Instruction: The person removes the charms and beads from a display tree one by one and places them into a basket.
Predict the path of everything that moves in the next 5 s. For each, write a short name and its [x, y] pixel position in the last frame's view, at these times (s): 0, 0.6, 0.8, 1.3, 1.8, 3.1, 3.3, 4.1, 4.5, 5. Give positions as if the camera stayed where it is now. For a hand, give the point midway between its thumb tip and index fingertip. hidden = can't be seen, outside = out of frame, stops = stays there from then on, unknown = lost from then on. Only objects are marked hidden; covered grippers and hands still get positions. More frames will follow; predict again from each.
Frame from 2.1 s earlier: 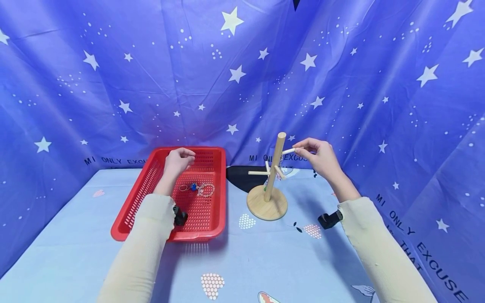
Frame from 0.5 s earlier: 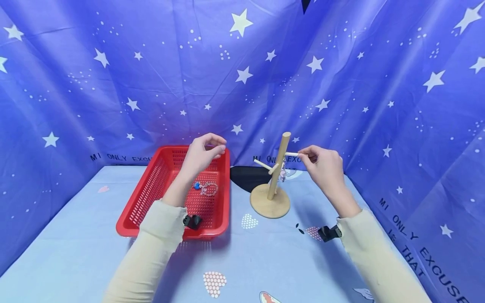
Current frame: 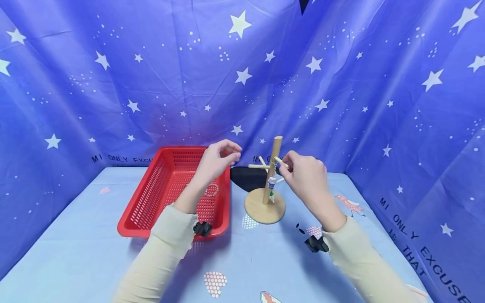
purple and white charm keychain: [272, 181] [272, 181] [272, 181] [272, 181] [272, 181] [281, 180] [282, 180] [285, 184] [287, 187] [289, 190]
left hand: [243, 152] [259, 160] [263, 162] [271, 164] [275, 164] [278, 162] [279, 163] [283, 166] [285, 168] [288, 170]
right hand: [288, 163] [294, 155] [301, 155] [298, 168] [294, 174] stops

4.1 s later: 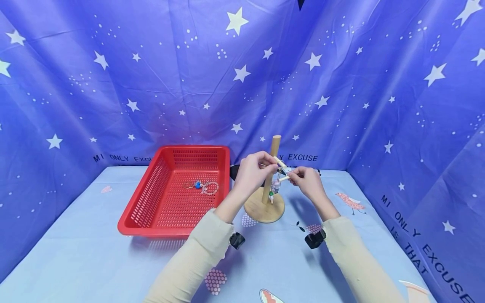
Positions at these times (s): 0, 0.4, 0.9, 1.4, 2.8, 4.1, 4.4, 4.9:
purple and white charm keychain: [276, 183] [277, 185] [279, 188] [280, 190] [256, 180] [215, 170] [211, 172] [203, 171]
left hand: [281, 164] [283, 166] [286, 168] [286, 169] [257, 159] [214, 151] [208, 154] [202, 155]

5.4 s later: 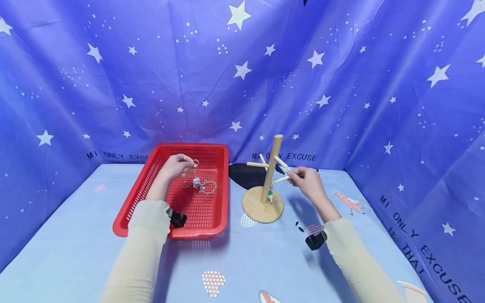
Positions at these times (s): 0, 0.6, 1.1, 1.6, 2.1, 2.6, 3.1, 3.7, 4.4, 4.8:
purple and white charm keychain: [196, 182] [191, 192] stops
left hand: [197, 164] [190, 181] [179, 186] [182, 172] [193, 155] [218, 159] [253, 176] [270, 184] [273, 185] [271, 189]
right hand: [293, 176] [293, 175] [292, 174] [292, 177] [293, 179] [293, 188] [283, 200] [298, 166] [299, 170] [298, 170]

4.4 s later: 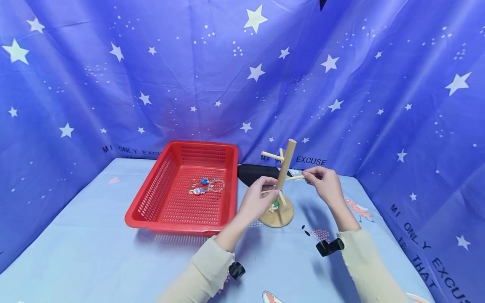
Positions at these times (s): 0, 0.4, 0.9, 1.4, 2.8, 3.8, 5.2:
green charm keychain: [275, 205] [275, 205] [277, 204] [277, 203] [278, 213] [279, 218] [274, 207]
left hand: [282, 187] [280, 190] [280, 194] [281, 196] [283, 200] [286, 203] [278, 186]

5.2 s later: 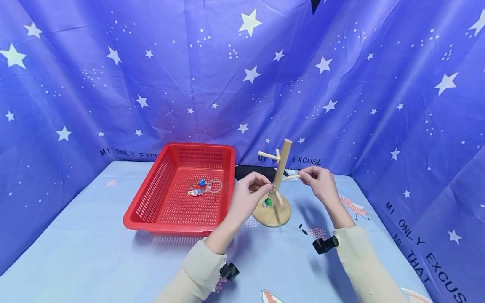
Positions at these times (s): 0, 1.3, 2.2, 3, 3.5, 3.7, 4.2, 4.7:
green charm keychain: [268, 202] [230, 161] [199, 152] [189, 169] [186, 178] [185, 179] stops
left hand: [274, 185] [233, 142] [198, 137] [187, 156] [184, 167] [184, 167] [184, 166] [188, 158]

